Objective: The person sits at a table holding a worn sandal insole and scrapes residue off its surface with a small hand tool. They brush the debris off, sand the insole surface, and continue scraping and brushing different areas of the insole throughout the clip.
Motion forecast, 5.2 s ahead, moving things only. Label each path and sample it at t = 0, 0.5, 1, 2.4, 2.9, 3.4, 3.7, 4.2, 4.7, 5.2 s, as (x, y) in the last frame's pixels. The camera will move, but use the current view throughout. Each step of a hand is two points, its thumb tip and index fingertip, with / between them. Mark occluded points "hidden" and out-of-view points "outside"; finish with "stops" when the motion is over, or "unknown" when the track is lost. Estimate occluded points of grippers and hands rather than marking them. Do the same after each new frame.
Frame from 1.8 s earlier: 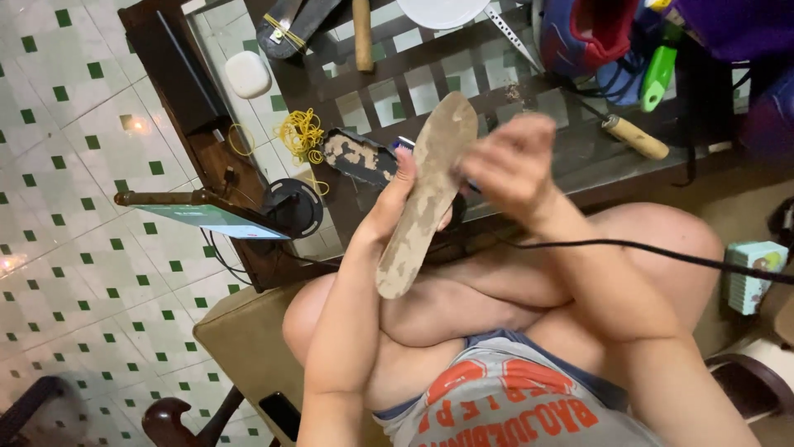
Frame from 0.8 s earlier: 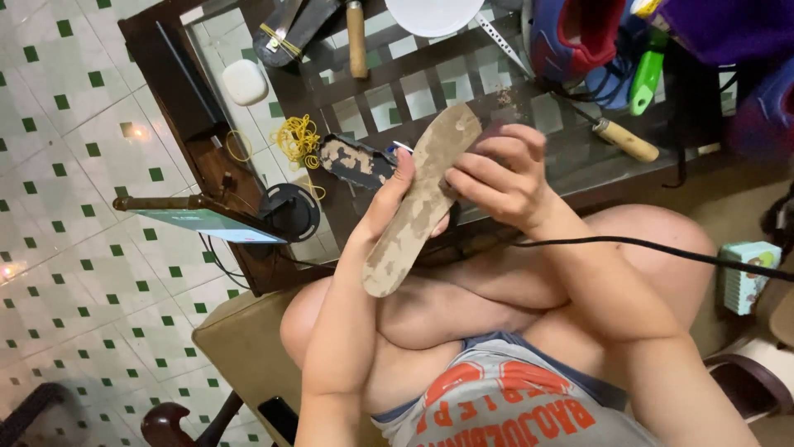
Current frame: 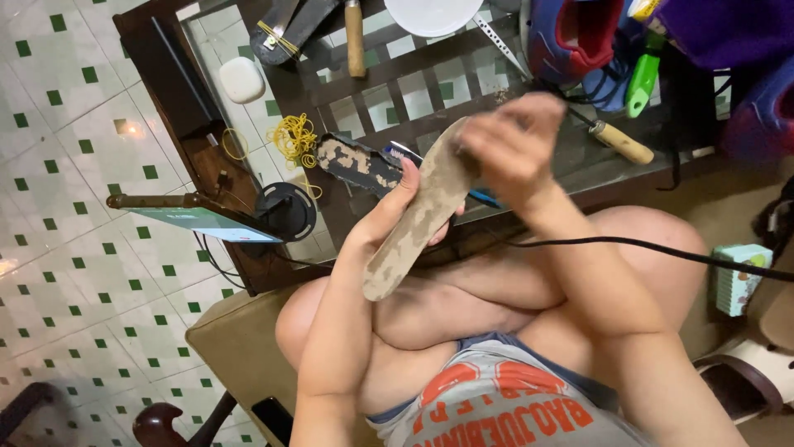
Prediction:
small dark scraping tool: (459, 145) (441, 170) (466, 133) (460, 158) (460, 141) (480, 117) (455, 170) (447, 170) (452, 163) (432, 203)
left hand: (401, 158)/(463, 170) (410, 158)/(468, 169) (411, 158)/(472, 173) (412, 154)/(474, 174) (416, 158)/(470, 194) (399, 156)/(459, 177) (399, 150)/(461, 173) (405, 155)/(462, 185) (401, 153)/(459, 168) (415, 150)/(465, 182)
right hand: (467, 135)/(455, 139) (456, 157)/(434, 164) (477, 118)/(459, 123) (466, 144)/(453, 145) (474, 130)/(453, 131) (500, 111)/(476, 111) (458, 159)/(451, 158) (454, 157)/(446, 164) (460, 143)/(446, 151) (437, 199)/(431, 196)

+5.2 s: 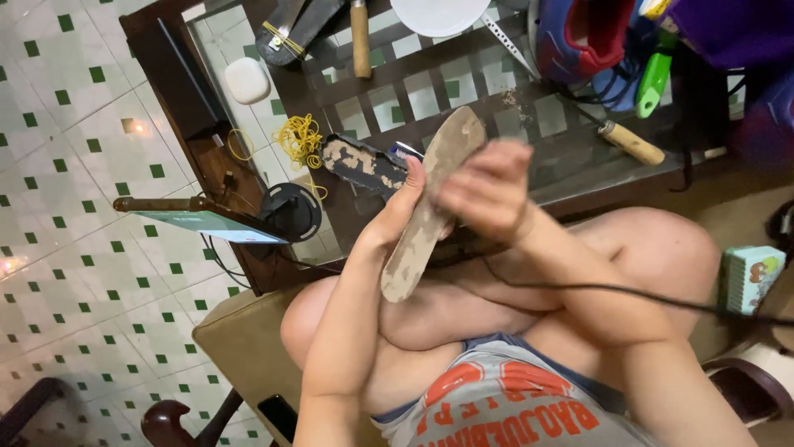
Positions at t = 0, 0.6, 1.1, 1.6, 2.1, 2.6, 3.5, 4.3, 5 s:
worn beige sandal insole: (427, 204) (429, 198) (436, 190) (432, 188) (437, 196) (432, 191) stops
small dark scraping tool: (437, 206) (433, 224) (460, 163) (438, 214) (454, 172) (430, 226) (461, 160) (468, 147) (449, 179)
left hand: (420, 152)/(469, 184) (410, 140)/(459, 177) (411, 141)/(462, 192) (421, 128)/(452, 160) (424, 141)/(474, 173) (415, 135)/(462, 178) (409, 139)/(462, 151) (413, 131)/(468, 158) (412, 140)/(467, 165)
right hand: (442, 203)/(435, 199) (436, 223)/(430, 217) (448, 175)/(458, 151) (448, 217)/(431, 206) (457, 165)/(454, 166) (437, 224)/(431, 223) (462, 154)/(457, 148) (468, 136)/(465, 137) (453, 168)/(447, 170)

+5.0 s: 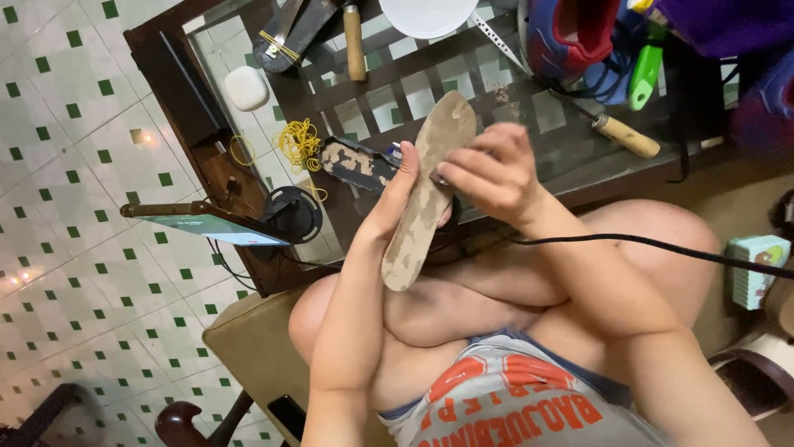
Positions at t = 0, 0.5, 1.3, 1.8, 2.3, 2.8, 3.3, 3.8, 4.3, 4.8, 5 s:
small dark scraping tool: (439, 179) (427, 213) (452, 161) (428, 215) (454, 164) (430, 216) (457, 151) (427, 216) (473, 122) (454, 176) (470, 122)
left hand: (402, 142)/(459, 164) (402, 143)/(459, 168) (409, 138)/(465, 180) (389, 138)/(445, 146) (385, 130)/(446, 174) (393, 140)/(443, 175) (410, 139)/(464, 182) (403, 149)/(452, 148) (402, 139)/(471, 186) (395, 147)/(462, 160) (395, 148)/(466, 157)
right hand: (442, 167)/(437, 170) (437, 204)/(429, 195) (449, 175)/(445, 154) (429, 223)/(432, 214) (448, 158)/(454, 158) (424, 216)/(432, 212) (457, 147)/(452, 147) (429, 226)/(425, 213) (485, 112)/(470, 113) (452, 165)/(451, 165) (478, 116)/(465, 116)

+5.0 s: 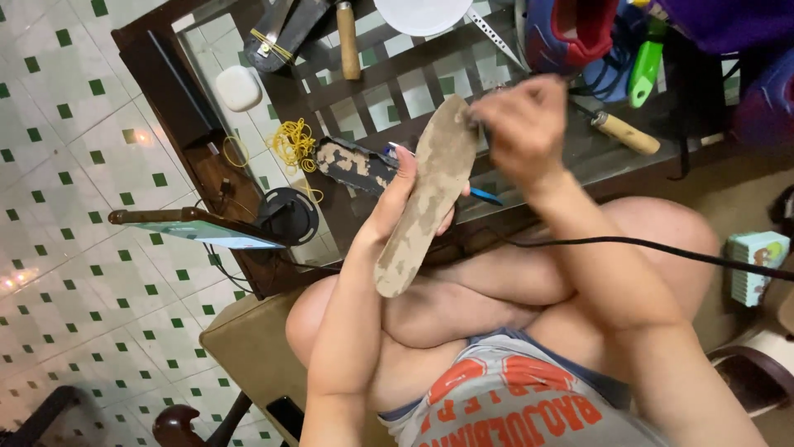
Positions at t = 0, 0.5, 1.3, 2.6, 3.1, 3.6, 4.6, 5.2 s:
worn beige sandal insole: (429, 195) (432, 193) (426, 186) (425, 181) (429, 183) (426, 180) stops
small dark scraping tool: (471, 118) (464, 162) (460, 171) (428, 215) (459, 142) (443, 196) (461, 151) (471, 148)
left hand: (394, 145)/(466, 153) (405, 138)/(475, 165) (394, 135)/(456, 184) (403, 138)/(438, 150) (397, 141)/(454, 151) (399, 136)/(454, 179) (402, 131)/(462, 165) (387, 141)/(445, 139)
right hand: (479, 111)/(466, 112) (465, 141)/(460, 150) (454, 159)/(454, 159) (430, 228)/(421, 214) (458, 133)/(460, 130) (441, 191)/(442, 191) (458, 139)/(462, 145) (478, 131)/(469, 138)

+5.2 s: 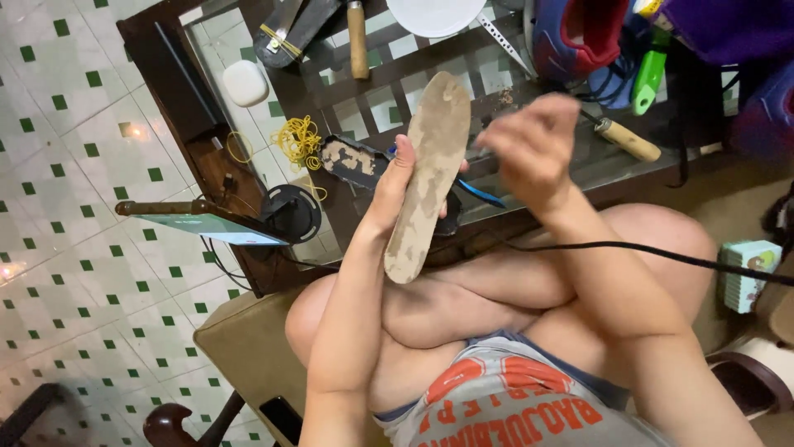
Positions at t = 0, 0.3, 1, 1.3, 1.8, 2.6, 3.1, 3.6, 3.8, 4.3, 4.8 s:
worn beige sandal insole: (428, 176) (432, 187) (425, 183) (425, 182) (433, 176) (431, 178) (431, 185) (429, 169) (435, 176) (442, 185) (445, 190)
small dark scraping tool: (480, 149) (483, 132) (499, 102) (497, 102) (450, 199) (452, 191) (491, 127) (487, 159) (454, 198) (474, 169) (499, 123)
left hand: (396, 138)/(453, 140) (408, 141)/(459, 157) (395, 139)/(453, 149) (393, 138)/(452, 146) (438, 168)/(434, 163) (435, 172)/(433, 169) (439, 180)/(435, 174) (426, 150)/(419, 113) (434, 150)/(430, 116) (442, 158)/(443, 130) (447, 162)/(451, 137)
right hand: (488, 132)/(478, 139) (483, 125)/(480, 127) (521, 104)/(506, 96) (519, 105)/(504, 98) (466, 192)/(452, 193) (450, 179)/(451, 185) (494, 112)/(486, 118) (499, 140)/(481, 147) (471, 195)/(455, 189) (484, 153)/(470, 157) (506, 112)/(498, 112)

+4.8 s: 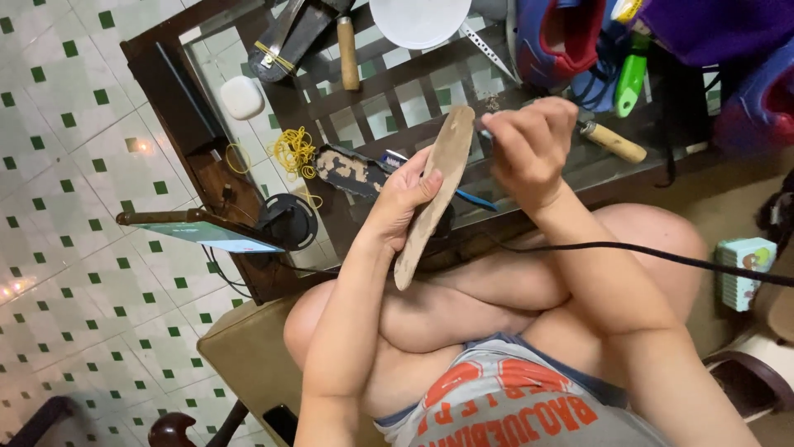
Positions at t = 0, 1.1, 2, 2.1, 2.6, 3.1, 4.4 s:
worn beige sandal insole: (438, 195) (441, 190) (454, 169) (453, 166) (454, 166) (437, 189) (430, 206)
small dark scraping tool: (484, 129) (519, 106) (484, 115) (479, 117) (489, 112) (497, 110) (451, 180)
left hand: (439, 168)/(443, 144) (448, 180)/(431, 158) (447, 182)/(451, 165) (446, 183)/(452, 166) (445, 184)/(452, 165) (440, 174)/(426, 148) (409, 145)/(441, 146)
right hand: (490, 118)/(483, 118) (525, 96)/(515, 96) (497, 128)/(482, 110) (492, 132)/(476, 112) (499, 127)/(482, 100) (499, 123)/(492, 94) (458, 167)/(450, 171)

